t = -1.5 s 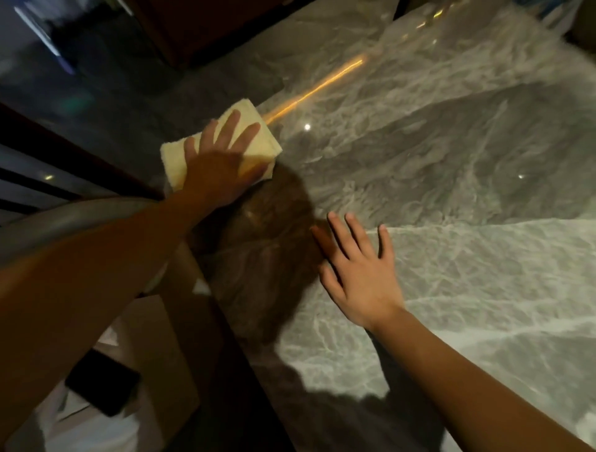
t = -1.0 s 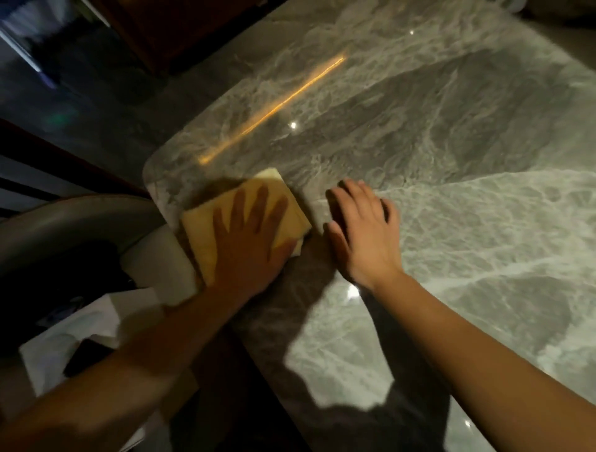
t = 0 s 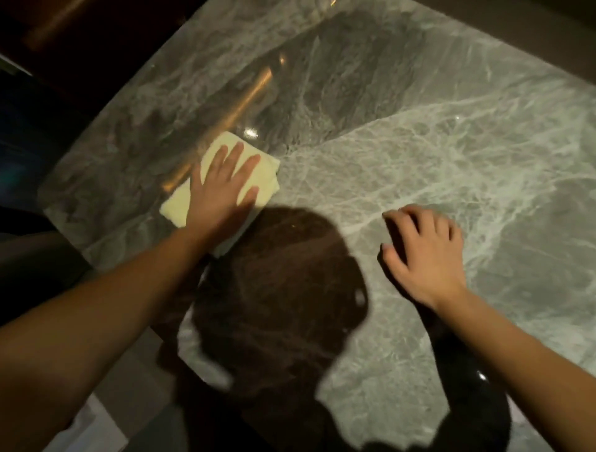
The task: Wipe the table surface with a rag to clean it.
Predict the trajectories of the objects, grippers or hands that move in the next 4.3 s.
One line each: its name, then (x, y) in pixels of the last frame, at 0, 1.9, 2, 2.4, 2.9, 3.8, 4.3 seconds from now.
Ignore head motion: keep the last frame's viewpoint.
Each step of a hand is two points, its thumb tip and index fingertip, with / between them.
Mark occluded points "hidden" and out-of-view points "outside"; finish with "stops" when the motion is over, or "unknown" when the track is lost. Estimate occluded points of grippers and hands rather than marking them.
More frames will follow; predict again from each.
yellow folded rag: (223, 186) hidden (350, 235) (334, 135) (335, 119) (500, 301) (585, 234)
right hand: (387, 243)/(391, 215) (385, 196)/(391, 169) (399, 171)/(408, 145) (442, 163)/(460, 140) (448, 152)/(450, 145) outside outside

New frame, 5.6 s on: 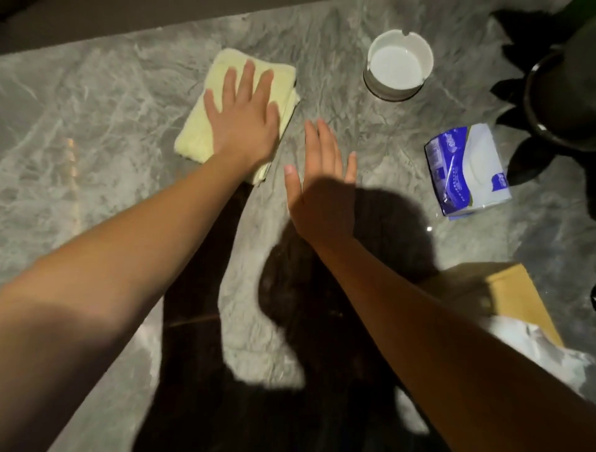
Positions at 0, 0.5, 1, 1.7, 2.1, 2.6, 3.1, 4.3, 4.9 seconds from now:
yellow folded rag: (239, 114) (290, 112) (289, 205) (300, 74) (316, 43) (325, 225) (306, 341) (271, 358) (44, 437)
left hand: (271, 103)/(264, 72) (327, 122)/(338, 87) (320, 241)/(318, 215) (144, 162)/(132, 134) (144, 164)/(133, 130) (140, 163)/(135, 130) (173, 228)/(181, 187) (165, 244)/(178, 200) outside
right hand: (288, 163)/(309, 126) (301, 155)/(330, 118) (313, 166)/(314, 147) (262, 84)/(271, 45) (277, 48)/(286, 12) (282, 228)/(298, 185) (271, 330)/(284, 283) (235, 352)/(253, 300) outside

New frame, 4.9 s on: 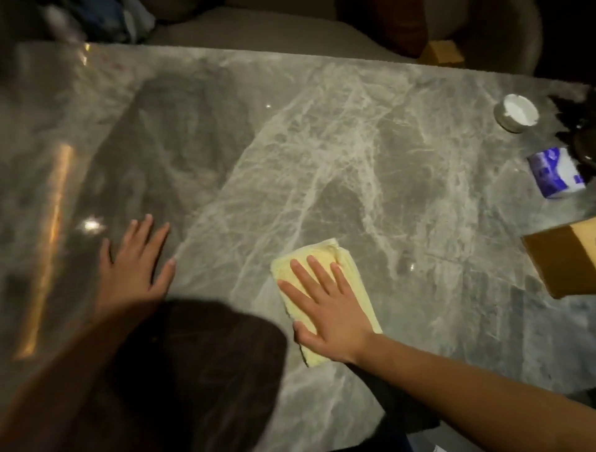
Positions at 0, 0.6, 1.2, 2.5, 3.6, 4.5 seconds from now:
yellow folded rag: (324, 301) (202, 334) (348, 291) (427, 373) (160, 357) (165, 243)
left hand: (172, 261)/(162, 230) (120, 295)/(121, 260) (188, 259)/(175, 243) (397, 254)/(399, 234) (50, 297)/(39, 281) (40, 289)/(12, 276)
right hand: (293, 323)/(282, 280) (168, 368)/(150, 324) (325, 313)/(317, 268) (395, 401)/(386, 345) (132, 403)/(93, 377) (124, 267)/(123, 222)

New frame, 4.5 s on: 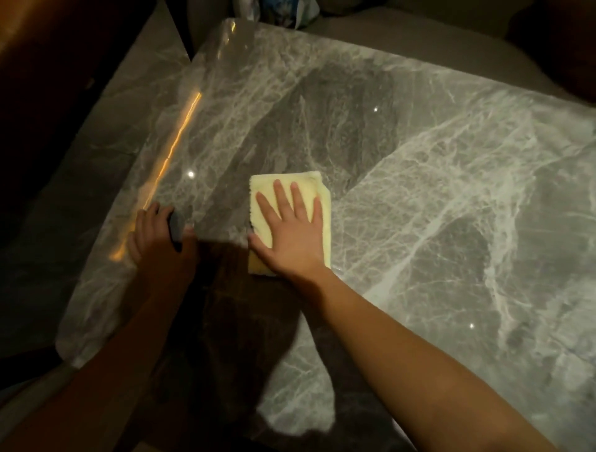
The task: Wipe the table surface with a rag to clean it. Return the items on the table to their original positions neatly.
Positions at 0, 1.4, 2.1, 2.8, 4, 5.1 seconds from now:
yellow folded rag: (290, 224) (390, 265) (387, 259) stops
left hand: (189, 226)/(172, 208) (396, 280)/(390, 238) outside outside outside outside
right hand: (251, 232)/(261, 193) (404, 277)/(411, 242) outside outside outside outside

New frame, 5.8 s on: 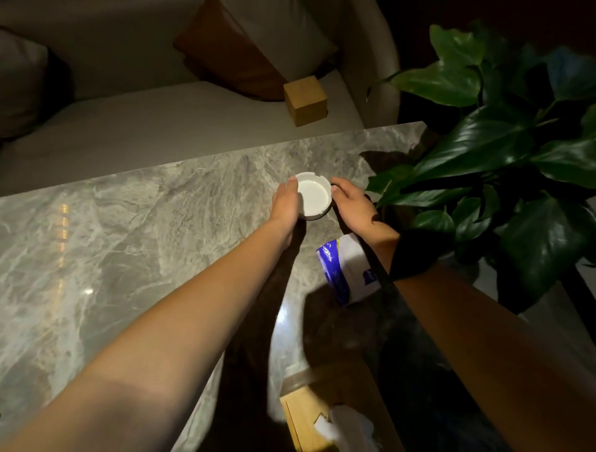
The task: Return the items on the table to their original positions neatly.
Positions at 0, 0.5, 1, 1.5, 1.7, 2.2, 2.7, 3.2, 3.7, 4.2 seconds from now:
wooden tissue box: (340, 415) (340, 415) (340, 415) (340, 415) (340, 415) (340, 415) (346, 450) (356, 432) (385, 370) (386, 371)
white round ashtray: (311, 196) (323, 205) stops
small dark holder with gold top: (480, 394) (480, 394) (480, 394) (480, 394) (483, 398) (510, 398) (509, 405) stops
right hand: (334, 190)/(331, 183) (344, 196)/(339, 204) (361, 242)/(361, 241) (536, 381)/(510, 379) (499, 396)/(481, 391) (545, 408)/(523, 390) (416, 450)/(395, 433) (370, 432)/(349, 446) (396, 391)/(374, 393) (394, 401)/(376, 410)

